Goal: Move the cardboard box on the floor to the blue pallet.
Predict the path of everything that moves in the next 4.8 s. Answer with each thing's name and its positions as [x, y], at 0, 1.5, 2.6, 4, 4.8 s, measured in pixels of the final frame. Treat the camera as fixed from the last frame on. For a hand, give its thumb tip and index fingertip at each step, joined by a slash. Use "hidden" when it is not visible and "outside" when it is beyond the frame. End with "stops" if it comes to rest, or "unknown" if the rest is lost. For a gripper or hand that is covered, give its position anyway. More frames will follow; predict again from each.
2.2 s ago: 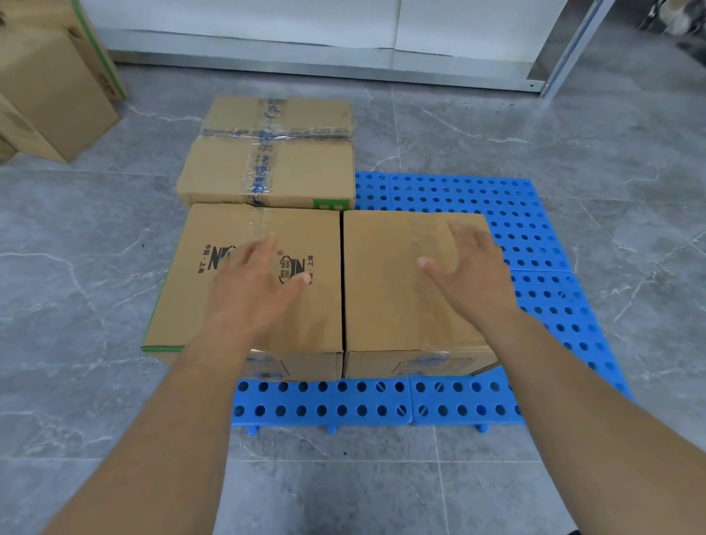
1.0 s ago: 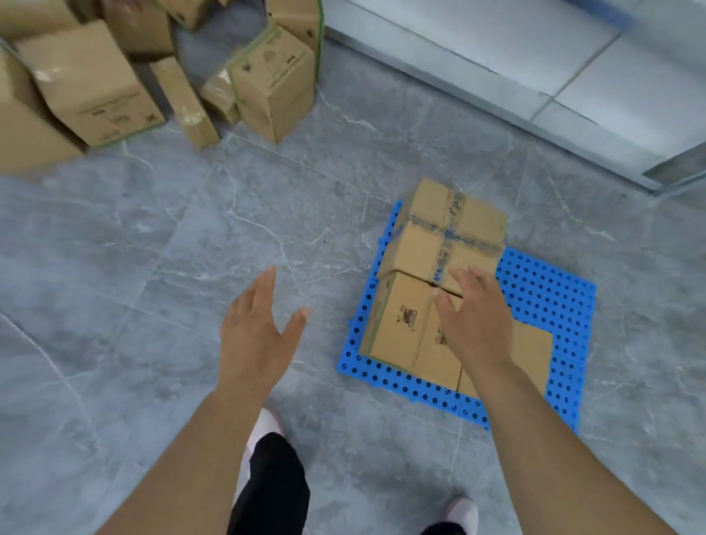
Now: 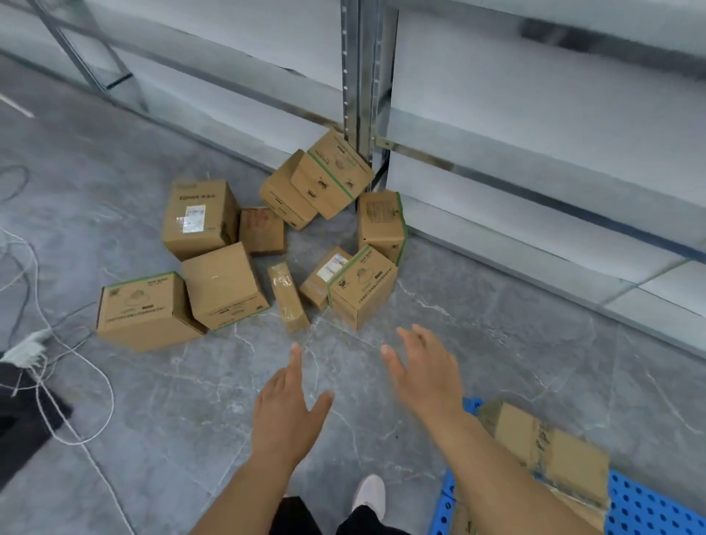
cardboard box with green stripe and black logos: [363, 287] [363, 287] [367, 298] [578, 299] outside
left hand: [330, 382]/[287, 336] [309, 244]/[291, 227] [340, 274]/[344, 280] [568, 250]/[580, 242] outside
right hand: [386, 344]/[400, 324] [361, 233]/[374, 235] [383, 254]/[394, 270] [610, 332]/[621, 344] outside

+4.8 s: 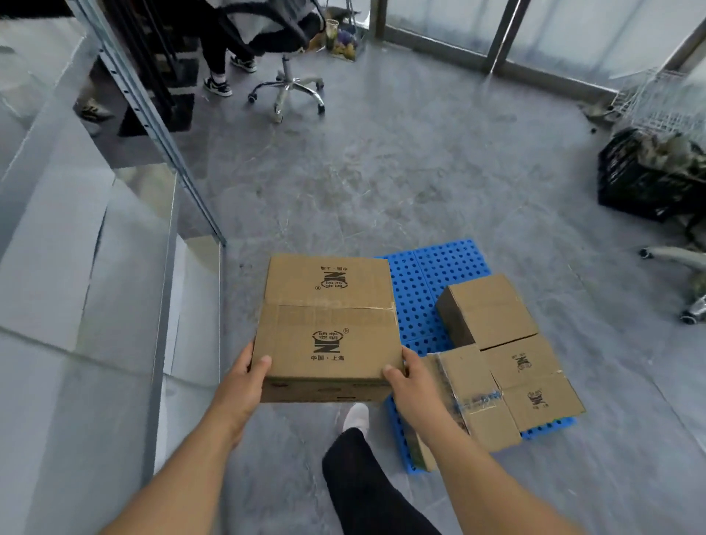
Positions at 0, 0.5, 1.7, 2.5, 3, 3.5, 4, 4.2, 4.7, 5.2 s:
cardboard box with green stripe and black logos: [329, 325] [392, 242] [415, 306] [420, 318] [419, 314] [420, 320] [408, 305] [403, 285] [421, 238] [457, 244]
left hand: [266, 353]/[263, 330] [342, 244]/[345, 230] [385, 285]/[393, 280] [388, 300]/[397, 296] [393, 299]/[395, 293] [401, 298]/[407, 295] [386, 286]/[394, 282] [381, 268]/[387, 263] [401, 223]/[406, 218] [439, 230]/[447, 227]
right hand: [385, 364]/[385, 348] [416, 289]/[422, 285] [401, 336]/[411, 340] [400, 347]/[419, 356] [447, 323]/[462, 328] [415, 343]/[423, 356] [409, 329]/[423, 337] [406, 309]/[422, 316] [426, 262]/[440, 266] [455, 264]/[472, 271]

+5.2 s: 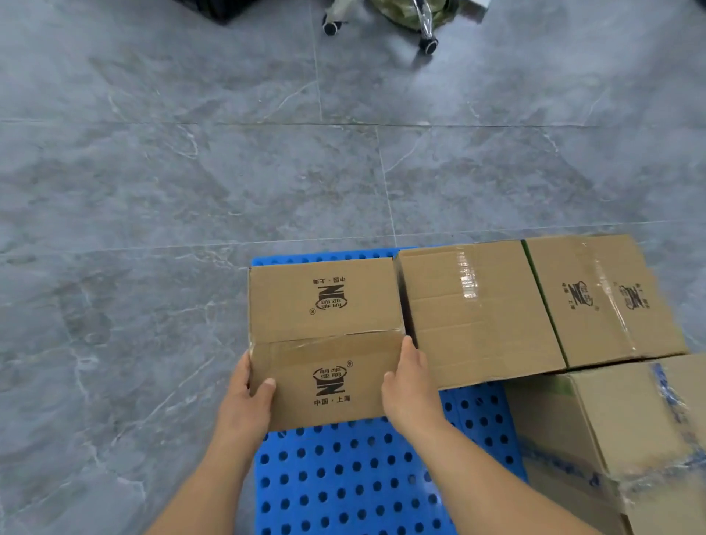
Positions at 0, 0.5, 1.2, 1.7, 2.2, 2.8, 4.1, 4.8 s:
cardboard box with green stripe and black logos: [327, 340] [333, 325] [338, 325] stops
left hand: [268, 375]/[255, 343] [281, 354]/[267, 327] [290, 355]/[272, 328] [309, 372]/[265, 343] outside unknown
right hand: [391, 366]/[407, 327] [388, 358]/[401, 319] [385, 369]/[396, 327] [405, 369]/[414, 331] outside unknown

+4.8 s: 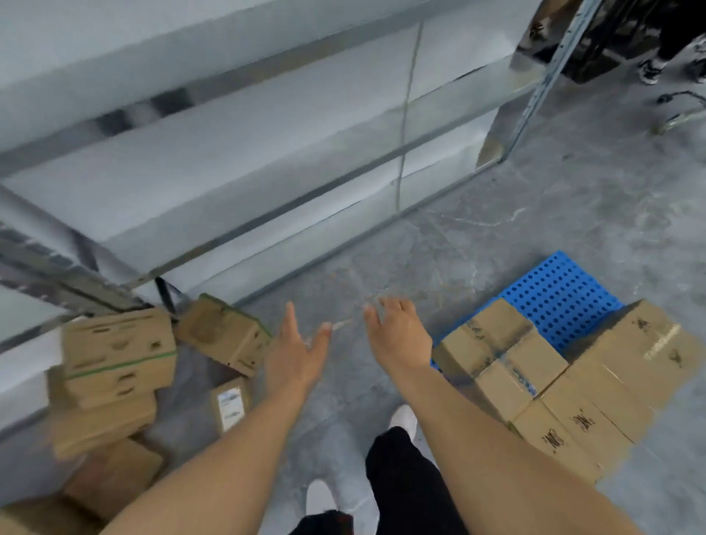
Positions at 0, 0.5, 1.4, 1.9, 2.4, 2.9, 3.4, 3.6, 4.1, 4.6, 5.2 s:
plain-topped brown cardboard box: hidden outside outside outside outside outside outside outside outside [412, 468] [433, 339]
left hand: [327, 320]/[285, 298] [189, 521]/[120, 534] outside outside outside outside outside outside outside outside/[341, 503] [375, 367]/[362, 331]
right hand: [368, 303]/[382, 297] [224, 447]/[234, 412] outside outside outside/[164, 522] outside outside outside outside [516, 531]/[522, 480] [502, 417]/[520, 394]

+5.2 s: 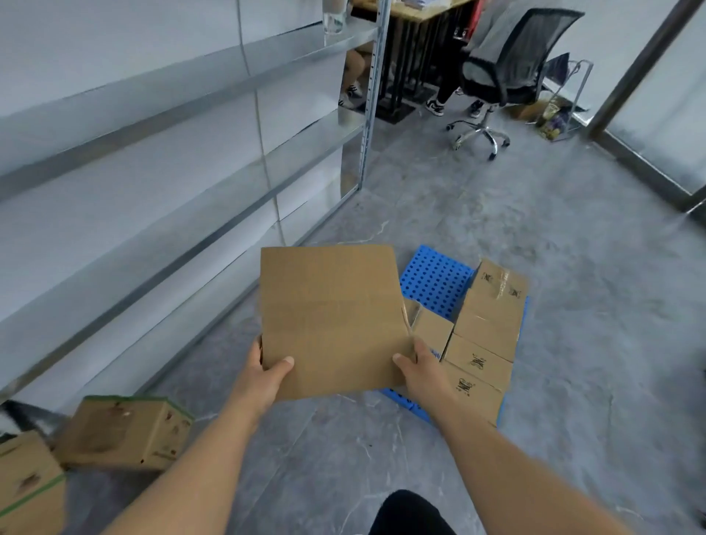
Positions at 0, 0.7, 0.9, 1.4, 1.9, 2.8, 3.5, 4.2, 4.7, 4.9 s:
plain-topped brown cardboard box: [333, 320] [358, 211] [368, 191] [380, 160] [425, 183] [449, 233] [428, 277] [431, 285] [427, 285] [424, 283]
left hand: [291, 355]/[273, 334] [315, 212]/[312, 206] [327, 190]/[327, 185] [342, 150]/[347, 146] [395, 163]/[402, 162] [430, 210]/[440, 212] [420, 254]/[428, 258] [423, 264]/[434, 266] stops
right hand: [397, 352]/[405, 334] [396, 238]/[406, 237] [402, 222]/[414, 223] [394, 191]/[409, 196] [420, 210]/[431, 215] [428, 247]/[438, 256] [406, 284]/[413, 294] [404, 288]/[419, 298] [411, 289]/[409, 295] [408, 288]/[404, 287]

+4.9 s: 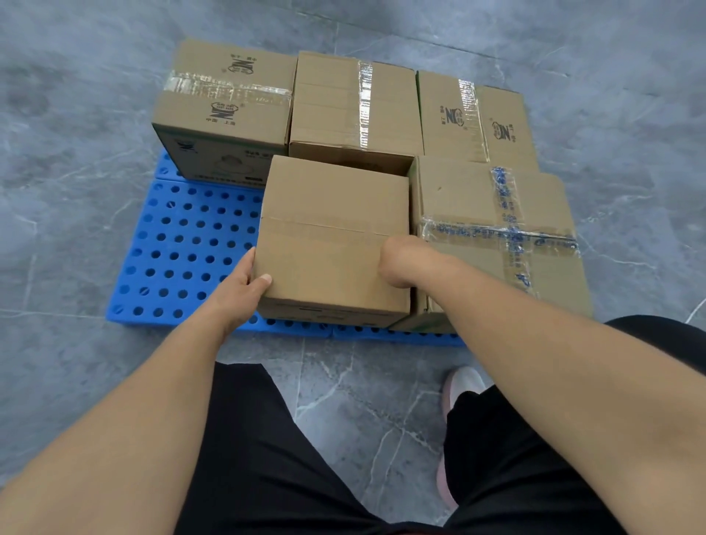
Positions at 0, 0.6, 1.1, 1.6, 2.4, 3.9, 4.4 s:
left hand: [265, 272]/[257, 243] [278, 256]/[249, 221] [347, 195]/[303, 149] [416, 87]/[345, 30] unknown
right hand: [396, 265]/[394, 278] [387, 248]/[386, 249] [379, 200]/[390, 186] [455, 83]/[455, 87] unknown

